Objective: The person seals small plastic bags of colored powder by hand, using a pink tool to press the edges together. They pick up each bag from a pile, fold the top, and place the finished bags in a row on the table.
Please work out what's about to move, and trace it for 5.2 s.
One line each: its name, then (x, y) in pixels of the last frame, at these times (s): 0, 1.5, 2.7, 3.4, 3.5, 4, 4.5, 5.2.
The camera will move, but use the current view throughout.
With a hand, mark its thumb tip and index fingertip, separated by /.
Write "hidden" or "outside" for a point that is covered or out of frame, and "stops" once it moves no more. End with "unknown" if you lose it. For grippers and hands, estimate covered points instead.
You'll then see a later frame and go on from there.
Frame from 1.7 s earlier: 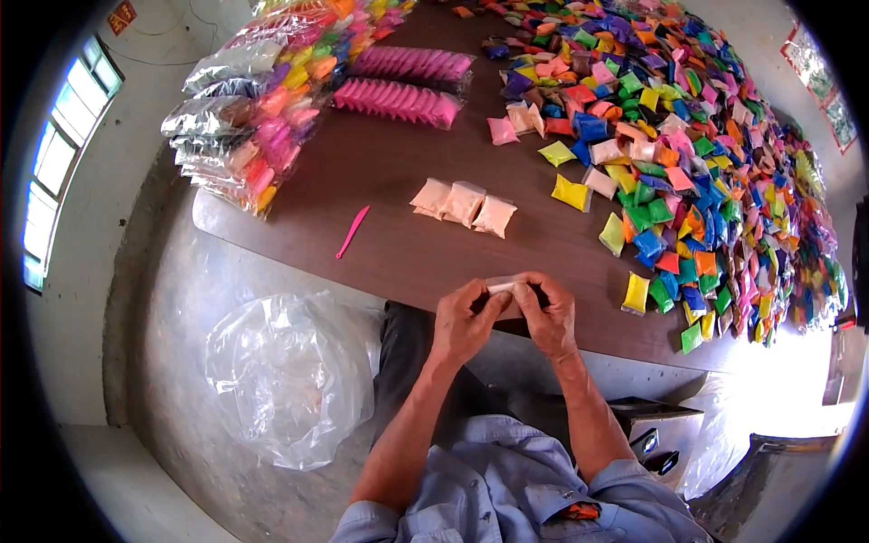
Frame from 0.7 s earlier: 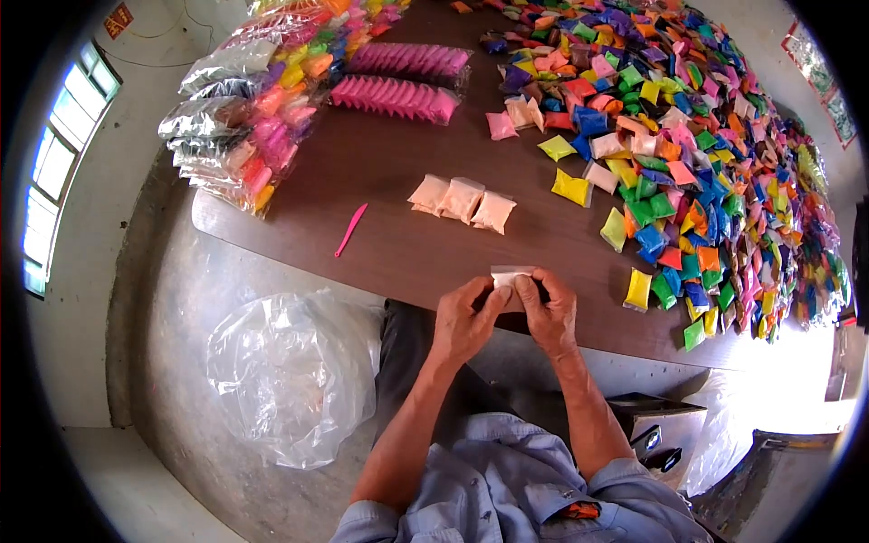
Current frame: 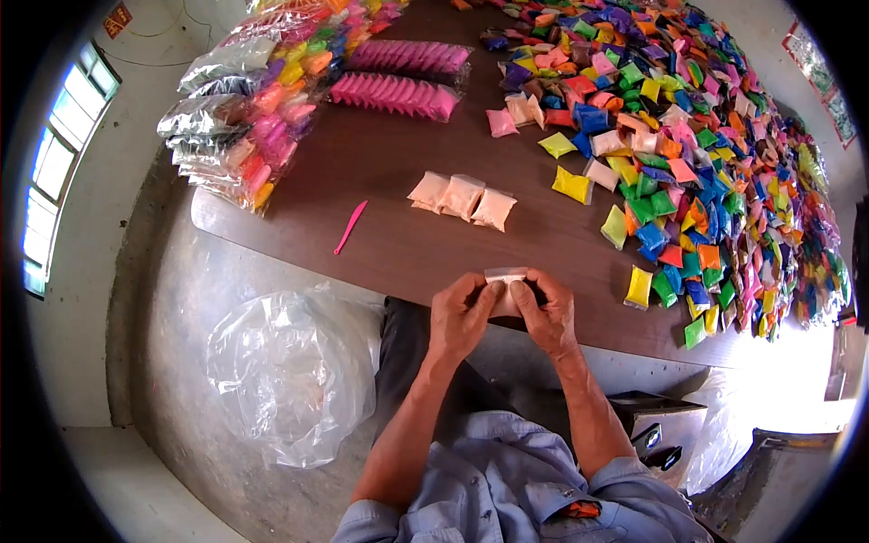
peach powder bag: (505, 289) (516, 274) (513, 282) stops

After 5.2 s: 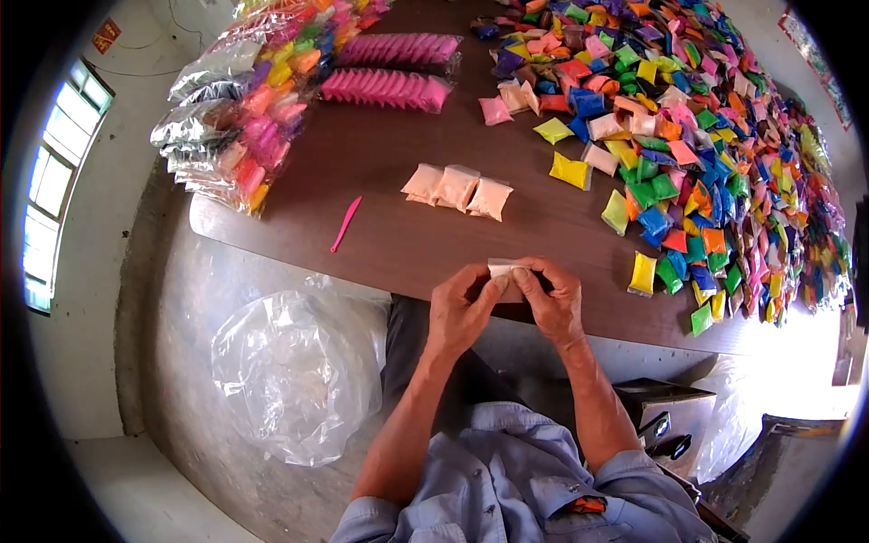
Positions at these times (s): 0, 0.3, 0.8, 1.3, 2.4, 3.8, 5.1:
peach powder bag: (506, 277) (504, 278) (507, 275) (507, 274) (510, 280) (540, 287) (599, 281)
pink plastic tool: (346, 223) (346, 223) (346, 223) (346, 223) (346, 223) (348, 223) (524, 272)
left hand: (499, 281)/(493, 276) (497, 279)/(490, 276) (500, 281)/(491, 276) (503, 284)/(494, 278) (486, 343)/(478, 339) (350, 237)/(336, 224) (514, 282)/(516, 277)
right hand: (520, 271)/(515, 266) (517, 273)/(513, 267) (518, 272)/(514, 268) (519, 272)/(515, 266) (521, 270)/(516, 264) (549, 310)/(557, 293) (604, 301)/(614, 287)

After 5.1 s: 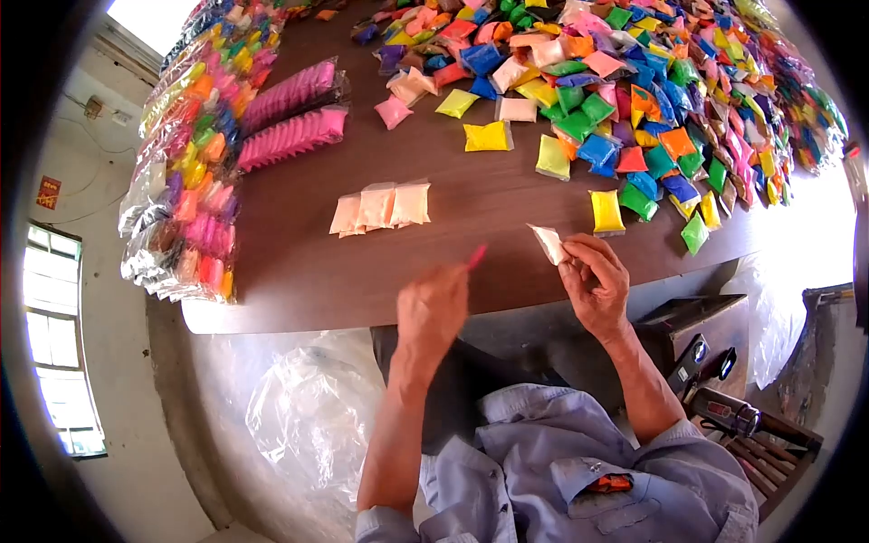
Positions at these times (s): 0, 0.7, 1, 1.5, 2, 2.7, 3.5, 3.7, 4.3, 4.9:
peach powder bag: (549, 244) (529, 259) (514, 276) stops
pink plastic tool: (472, 262) (504, 326) (493, 292) (495, 267) (510, 254) (507, 281) (480, 269) (514, 286) (518, 274) (512, 274)
left hand: (461, 278)/(462, 272) (495, 335)/(494, 331) (481, 309)/(481, 298) (478, 277)/(477, 279) (498, 261)/(495, 259) (490, 293)/(488, 290) (470, 282)/(466, 284) (502, 299)/(497, 297) (505, 276)/(500, 277) (499, 278)/(496, 279)
right hand: (563, 262)/(567, 245) (549, 275)/(547, 262) (537, 300)/(529, 287) stops

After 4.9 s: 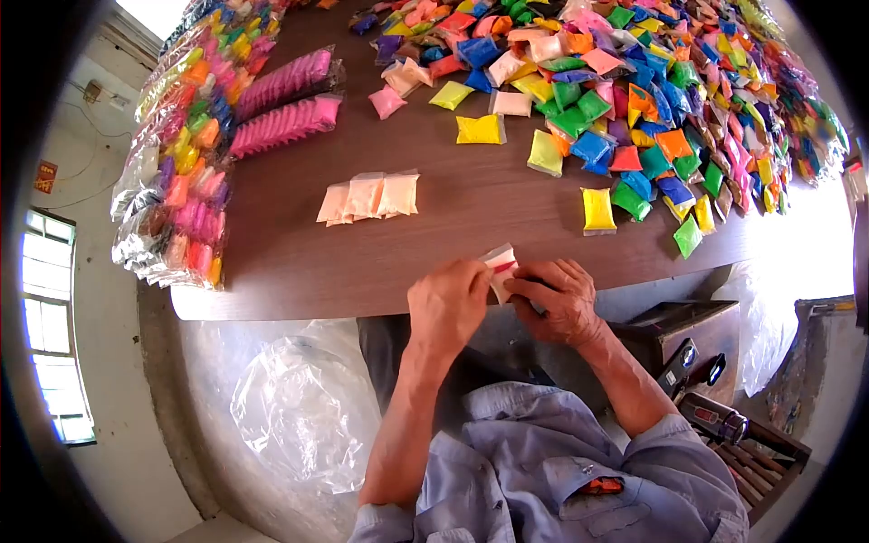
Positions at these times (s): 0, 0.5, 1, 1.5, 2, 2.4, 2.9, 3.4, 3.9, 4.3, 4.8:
peach powder bag: (501, 271) (500, 271) (496, 270) (491, 271) (486, 273) (485, 276) (482, 278) (487, 299) (499, 298) stops
pink plastic tool: (498, 269) (493, 273) (492, 285) (492, 283) (492, 284) (455, 285) (456, 295) (428, 312) (490, 320) (467, 285) (481, 278)
left hand: (485, 272)/(482, 273) (476, 281)/(472, 280) (477, 296)/(474, 296) (485, 297)/(480, 301) (486, 297)/(481, 306) (448, 302)/(443, 304) (456, 309)/(451, 310) (429, 329)/(422, 329) (483, 331)/(477, 331) (454, 297)/(452, 295) (472, 288)/(468, 285)
right hand: (526, 297)/(515, 286) (524, 299)/(516, 283) (520, 281)/(512, 255) (507, 289)/(502, 261) (509, 284)/(504, 265) (512, 288)/(506, 263) (507, 298)/(504, 268) (503, 313)/(507, 293) (509, 307)/(508, 327) (509, 308)/(514, 329) (510, 310)/(516, 327)

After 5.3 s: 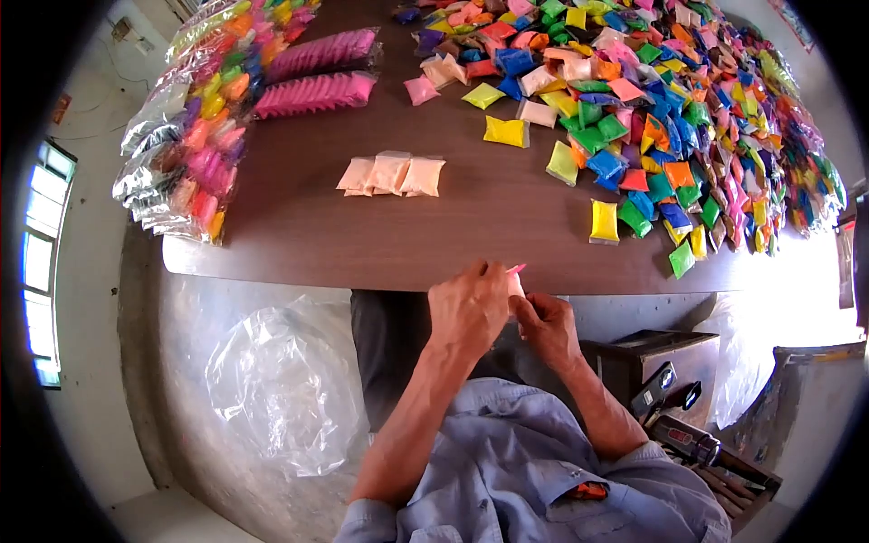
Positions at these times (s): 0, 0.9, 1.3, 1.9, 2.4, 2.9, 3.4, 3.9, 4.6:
peach powder bag: (515, 288) (506, 264) (508, 259) (513, 262) (512, 266) (508, 268) (545, 242) (497, 322) (446, 257)
pink plastic tool: (513, 270) (502, 268) (510, 264) (511, 244) (505, 240) (356, 248) (305, 233) stops
left hand: (503, 276)/(496, 278) (489, 278)/(484, 279) (500, 270)/(493, 272) (500, 251)/(492, 255) (497, 247)/(489, 250) (353, 258)/(349, 261) (303, 243)/(300, 246) stops
right hand: (514, 298)/(519, 321) (514, 291)/(519, 269) (521, 290)/(521, 271) (519, 289)/(518, 275) (519, 288)/(520, 274) (518, 295)/(520, 274) (558, 251)/(560, 239) (517, 321)/(508, 310) (457, 252)/(460, 251)

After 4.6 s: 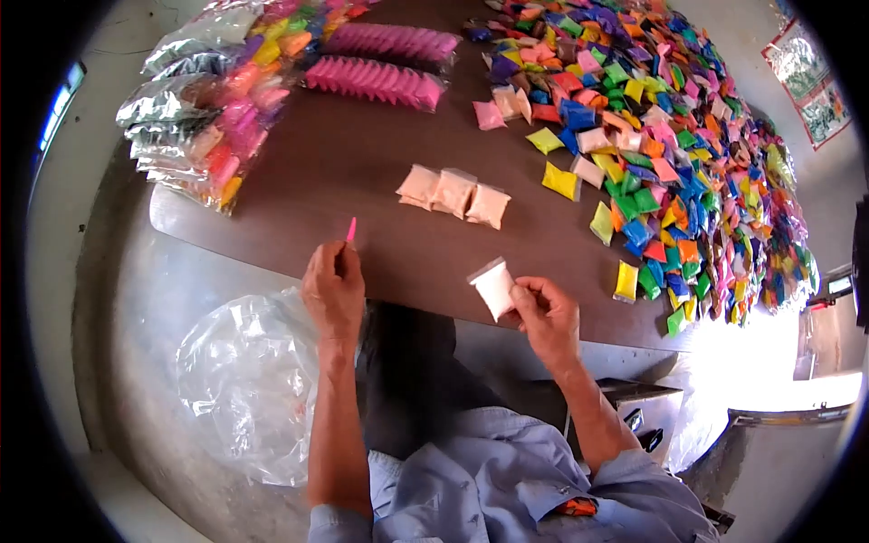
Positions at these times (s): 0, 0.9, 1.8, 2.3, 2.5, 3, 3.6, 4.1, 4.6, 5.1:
peach powder bag: (494, 289) (402, 236) stops
pink plastic tool: (350, 233) (349, 234) (363, 230) (356, 209) (356, 208) (355, 208) (356, 214) (355, 212) (381, 234) (376, 237)
peach powder bag: (588, 171) (588, 171) (588, 171) (588, 171) (588, 171) (588, 171) (577, 189) (596, 192) (542, 292) (519, 293)
bunch of peach powder bags: (511, 103) (511, 103) (511, 103) (511, 103) (506, 93) (584, 140) hidden hidden hidden hidden
left hand: (347, 246)/(343, 250) (346, 248)/(344, 251) (351, 241)/(349, 243) (347, 223)/(346, 227) (345, 225)/(344, 226) (348, 222)/(346, 225) (347, 226)/(345, 229) (346, 226)/(344, 229) (372, 243)/(363, 229) (540, 298)/(529, 301)
right hand: (516, 289)/(513, 288) (408, 237)/(416, 237) (517, 264)/(521, 267) (525, 109)/(529, 93) (498, 96)/(505, 80) (593, 132)/(601, 129) (600, 197)/(606, 178) (604, 193)/(615, 188) (553, 304)/(560, 299) (541, 310)/(540, 291)

